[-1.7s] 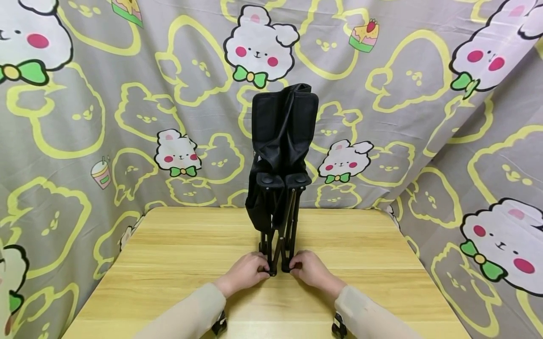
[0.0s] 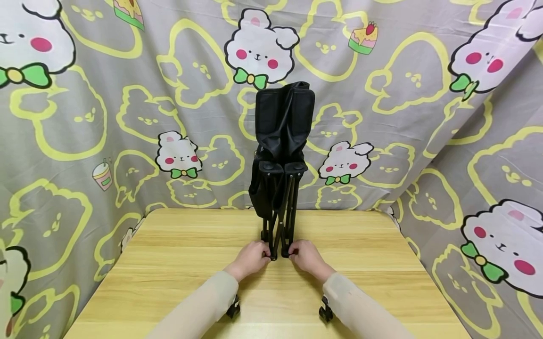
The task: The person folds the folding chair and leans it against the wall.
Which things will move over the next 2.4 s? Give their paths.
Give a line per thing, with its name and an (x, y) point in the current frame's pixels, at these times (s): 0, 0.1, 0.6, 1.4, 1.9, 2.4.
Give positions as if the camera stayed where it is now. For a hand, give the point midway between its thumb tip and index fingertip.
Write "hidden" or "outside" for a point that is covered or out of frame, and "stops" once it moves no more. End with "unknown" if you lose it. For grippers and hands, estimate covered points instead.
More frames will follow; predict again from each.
black folding chair: (281, 164) (281, 164) (281, 161) (280, 155) (279, 152) (280, 150)
left hand: (269, 261) (269, 260) (270, 253) (269, 246) (269, 241) (269, 238)
right hand: (290, 258) (291, 257) (290, 253) (289, 244) (288, 239) (288, 237)

